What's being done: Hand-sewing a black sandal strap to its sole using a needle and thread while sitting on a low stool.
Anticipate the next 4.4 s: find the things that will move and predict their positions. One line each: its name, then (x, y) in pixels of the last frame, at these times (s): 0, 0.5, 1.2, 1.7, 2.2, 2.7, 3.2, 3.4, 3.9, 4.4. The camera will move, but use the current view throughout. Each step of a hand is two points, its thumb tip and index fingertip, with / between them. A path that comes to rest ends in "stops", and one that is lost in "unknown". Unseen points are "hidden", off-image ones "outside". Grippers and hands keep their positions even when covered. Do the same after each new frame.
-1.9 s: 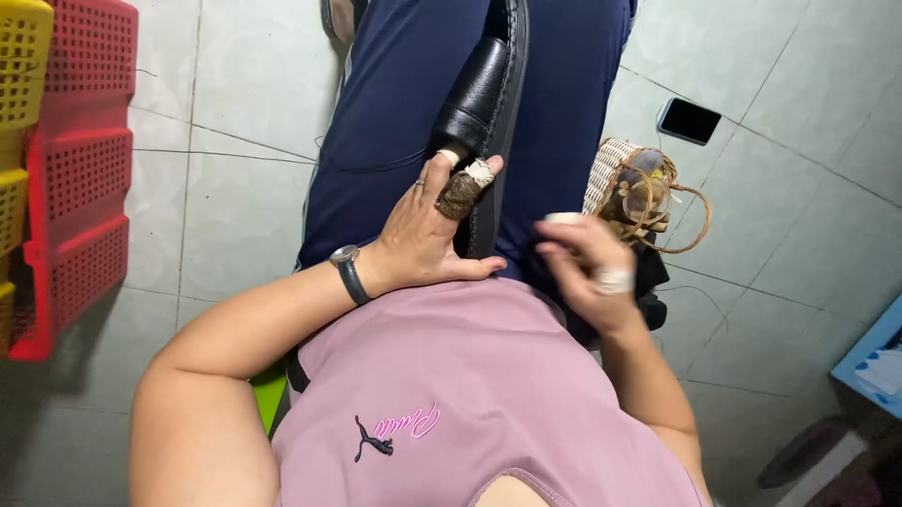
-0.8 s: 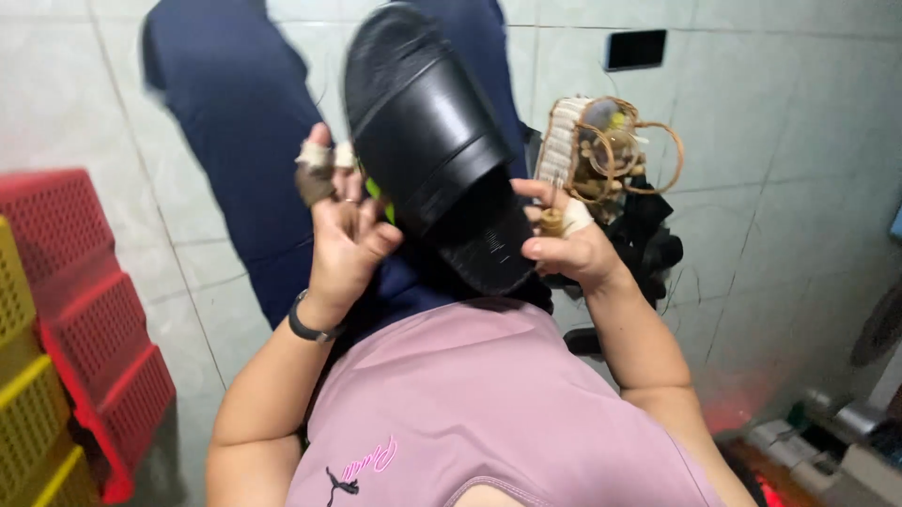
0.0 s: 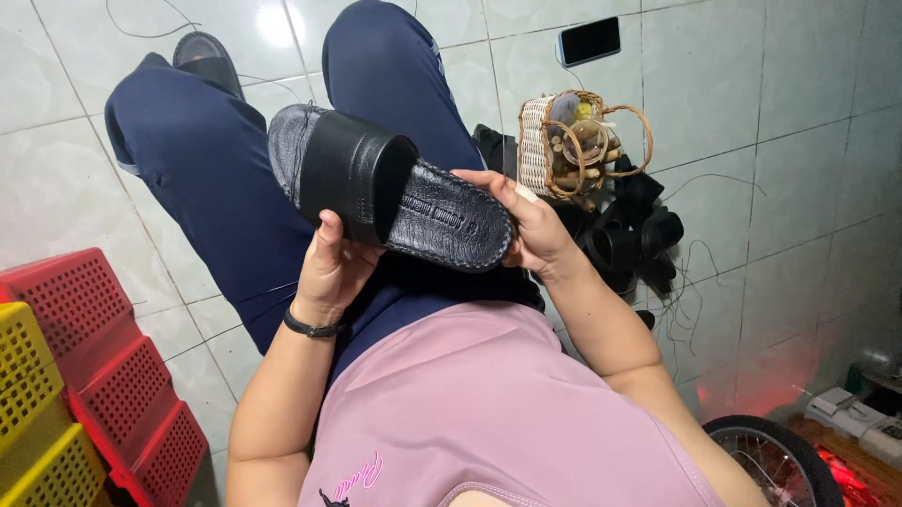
black slide sandal: (388, 190) (385, 191) (403, 236) (372, 203) (354, 188) (355, 143) (364, 139) (371, 137) (367, 138) (353, 121)
wooden-handled sewing awl: hidden hidden (491, 197) (414, 120) (415, 107) (422, 116) (428, 125) (435, 124) (423, 127) (412, 130)
black sewing thread: (256, 298) (256, 298) (256, 298) (147, 309) (269, 206) (259, 239) (256, 233) (249, 228) (236, 229) (231, 219)
left hand: (327, 203)/(368, 190) (327, 209)/(358, 191) (389, 242)/(391, 195) (343, 153)/(322, 132) (57, 352)/outside (386, 174)/(334, 88) (390, 166)/(350, 101) (400, 164)/(359, 101) (400, 162)/(355, 102) (383, 156)/(365, 159)
right hand: (494, 176)/(456, 169) (491, 182)/(458, 176) (437, 222)/(409, 132) (385, 130)/(380, 115) (412, 120)/(395, 92) (420, 143)/(378, 135) (434, 133)/(383, 129) (446, 138)/(388, 126) (416, 136)/(372, 120) (426, 141)/(390, 114)

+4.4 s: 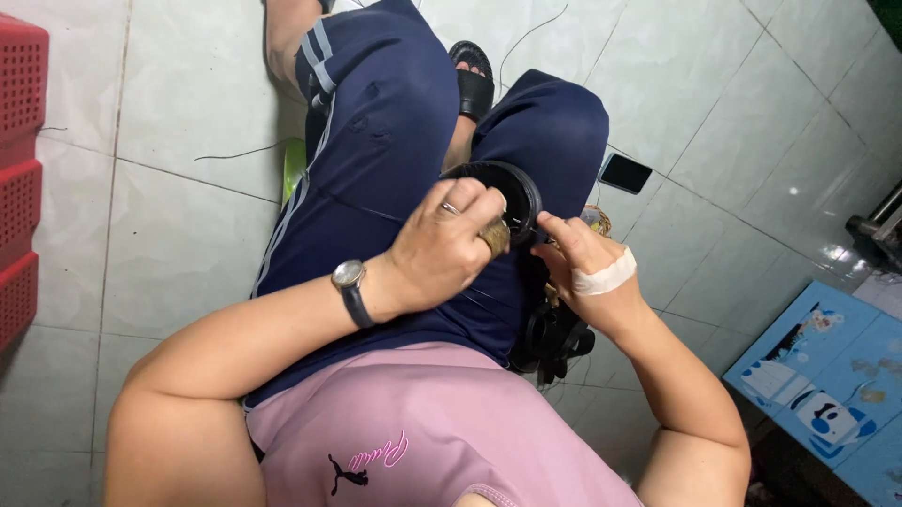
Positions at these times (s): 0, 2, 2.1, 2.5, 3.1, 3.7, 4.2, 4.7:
black slide sandal: (507, 200) (502, 199) (502, 199) (480, 198) (475, 184) (498, 195) (500, 204) (482, 199)
wooden-handled sewing awl: (543, 235) hidden (586, 254) (533, 215) (535, 212) stops
black sewing thread: (275, 149) (302, 157) (505, 212) (542, 79) (471, 188) (387, 146) (419, 98) (435, 155)
left hand: (515, 248)/(494, 235) (435, 182)/(452, 140) (479, 231)/(460, 211) (607, 54)/(581, 106) (329, 107)/(295, 105) (499, 226)/(470, 205) (506, 225)/(481, 196) (340, 121)/(280, 73)
right hand: (542, 246)/(539, 215) (786, 262)/(798, 224) (556, 257)/(583, 198) (523, 209)/(513, 182) (561, 228)/(544, 195) (565, 224)/(525, 196) (550, 221)/(512, 193) (542, 220)/(551, 216)

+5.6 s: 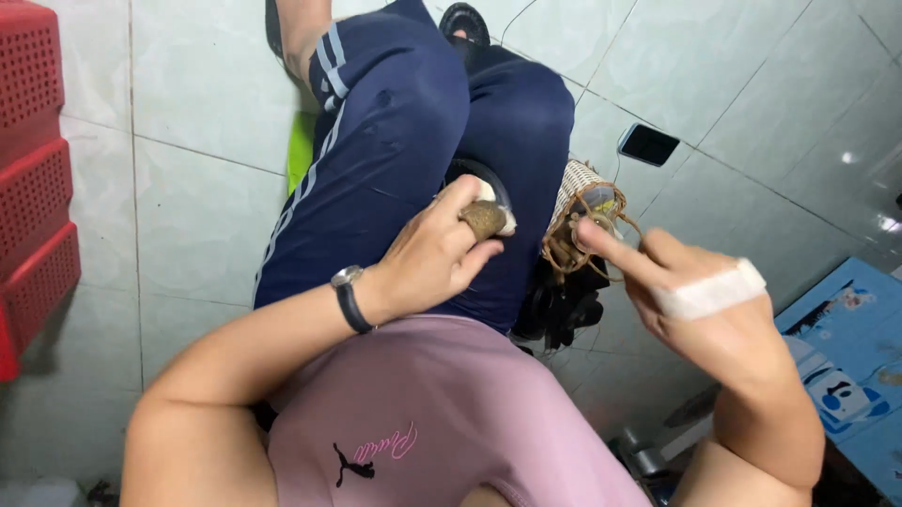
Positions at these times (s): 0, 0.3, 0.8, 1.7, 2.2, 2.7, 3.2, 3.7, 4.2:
black slide sandal: (476, 186) (472, 200) (480, 182) (472, 231) (466, 211) (478, 199) (490, 185) (485, 199) (488, 198)
wooden-handled sewing awl: (592, 242) (545, 259) (529, 255) (523, 240) (554, 247) (524, 218) (527, 221) (530, 224) (538, 223)
black sewing thread: (536, 231) (497, 236) (484, 236) (463, 232) (451, 230) (386, 170) (381, 162) (374, 160) (378, 167)
left hand: (508, 243)/(495, 225) (472, 252)/(451, 232) (476, 242)/(468, 199) (544, 128)/(540, 179) (440, 180)/(438, 153) (488, 230)/(471, 194) (506, 227)/(474, 207) (491, 237)/(458, 224) (482, 229)/(485, 176)
right hand: (615, 265)/(564, 226) (503, 253)/(495, 246) (487, 270)/(492, 264) (525, 216)/(504, 203) (552, 227)/(544, 198) (554, 220)/(517, 201) (563, 230)/(507, 197) (535, 238)/(525, 207) (557, 236)/(527, 214)

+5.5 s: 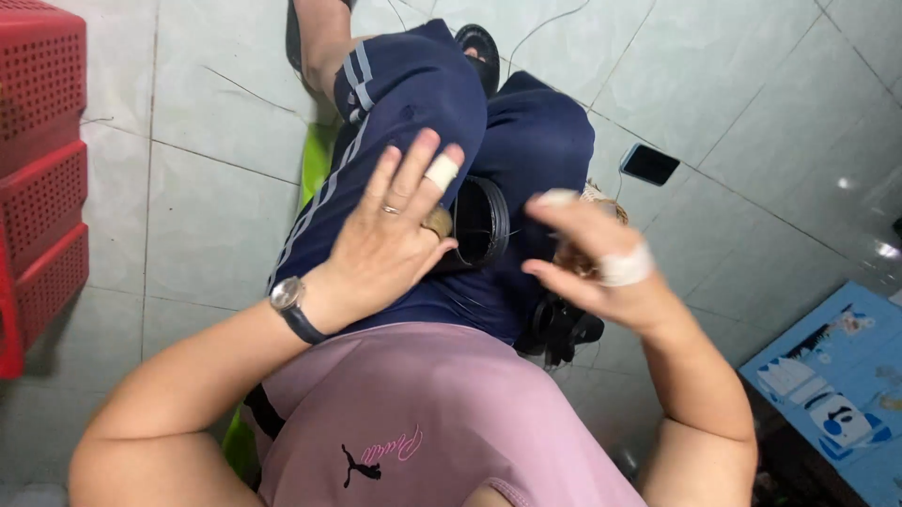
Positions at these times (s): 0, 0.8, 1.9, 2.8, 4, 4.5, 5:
black slide sandal: (476, 223) (476, 223) (489, 214) (471, 226) (476, 241) stops
wooden-handled sewing awl: (574, 256) (559, 232) (518, 232) (525, 282) (562, 327) (535, 321) (534, 311)
black sewing thread: (482, 232) (508, 241) (383, 183) (366, 200) (392, 232) (422, 239) (443, 245)
left hand: (450, 243)/(435, 210) (496, 254)/(486, 220) (507, 252)/(497, 212) (504, 282)/(500, 245) (491, 296)/(478, 274) (473, 312)/(458, 294) (386, 218)/(422, 184)
right hand: (540, 259)/(551, 204) (520, 237)/(528, 198) (552, 265)/(518, 228) (521, 289)/(519, 266) (528, 323)/(521, 291) (519, 331)/(514, 312) (837, 296)/(825, 276)

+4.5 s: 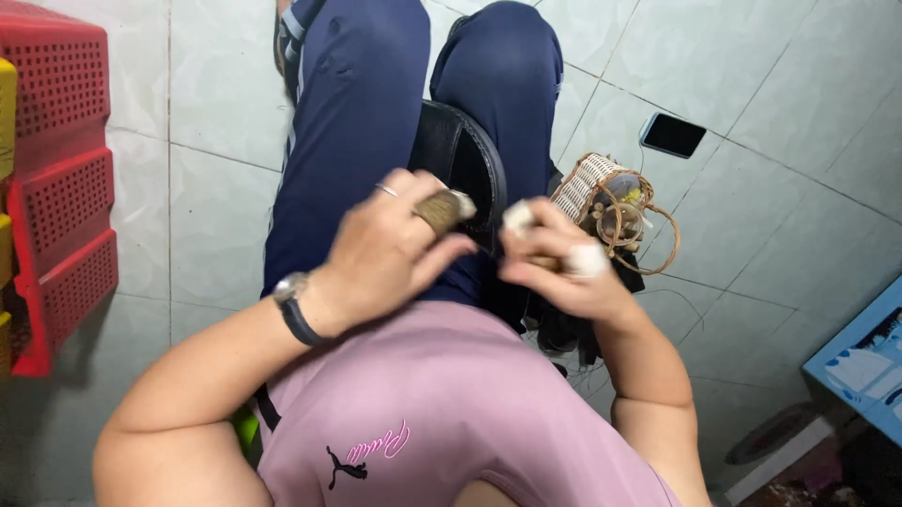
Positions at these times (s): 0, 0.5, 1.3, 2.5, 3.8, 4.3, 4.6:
black slide sandal: (459, 166) (459, 166) (484, 178) (471, 133) (462, 127) (470, 104) (470, 104)
wooden-handled sewing awl: (543, 259) (539, 245) (533, 220) (561, 210) (572, 223) hidden hidden
black sewing thread: (414, 180) (440, 192) (500, 148) (355, 101) (529, 208) (362, 187) (408, 147)
left hand: (467, 239)/(450, 222) (365, 138)/(397, 91) (499, 128)/(527, 101) (499, 209)/(472, 183) (501, 217)/(481, 194) (473, 240)/(489, 179) (335, 129)/(338, 153)
right hand: (526, 272)/(518, 251) outside/(889, 203) (530, 197)/(502, 175) (562, 220)/(518, 195) (608, 251)/(569, 207) (491, 248)/(480, 235) (893, 226)/(849, 239)

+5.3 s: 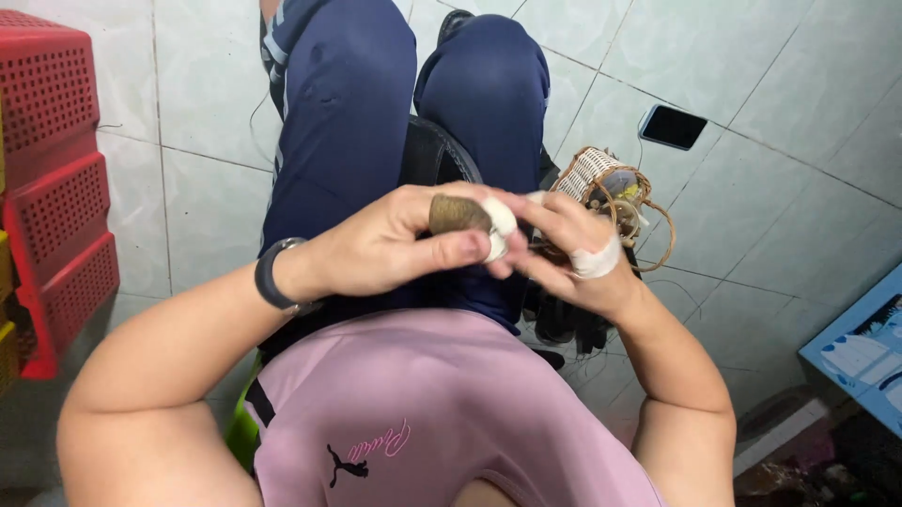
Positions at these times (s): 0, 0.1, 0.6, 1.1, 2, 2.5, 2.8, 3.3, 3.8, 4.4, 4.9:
black slide sandal: (440, 162) (440, 162) (434, 168) (439, 181) (438, 163) (437, 171) (439, 175) (431, 173) (437, 175) (430, 173) (424, 173)
wooden-handled sewing awl: hidden (538, 255) (491, 213) (536, 233) (499, 222) (486, 226) (512, 224) (537, 241) (540, 235) (541, 249) (510, 266)
black sewing thread: (405, 176) (408, 175) (425, 169) (402, 205) (339, 185) (346, 187) (360, 189) (341, 196) (485, 229) (464, 238) (460, 257)
left hand: (479, 244)/(501, 272) (498, 221)/(516, 242) outside/(467, 43) (185, 111)/(109, 96) (475, 225)/(452, 203) (450, 225)/(456, 203) (464, 235)/(453, 223) (466, 250)/(446, 230) (468, 252)/(449, 236) (453, 262)/(437, 254) (452, 276)/(440, 255)
right hand: (509, 253)/(509, 200) (498, 265)/(503, 209) (487, 210)/(475, 188) (531, 235)/(502, 214) (503, 231)/(467, 204) (487, 244)/(479, 213) (508, 238)/(486, 214) (501, 249)/(498, 241) (503, 237)/(506, 234) (499, 259)/(493, 239) (458, 269)/(454, 260)

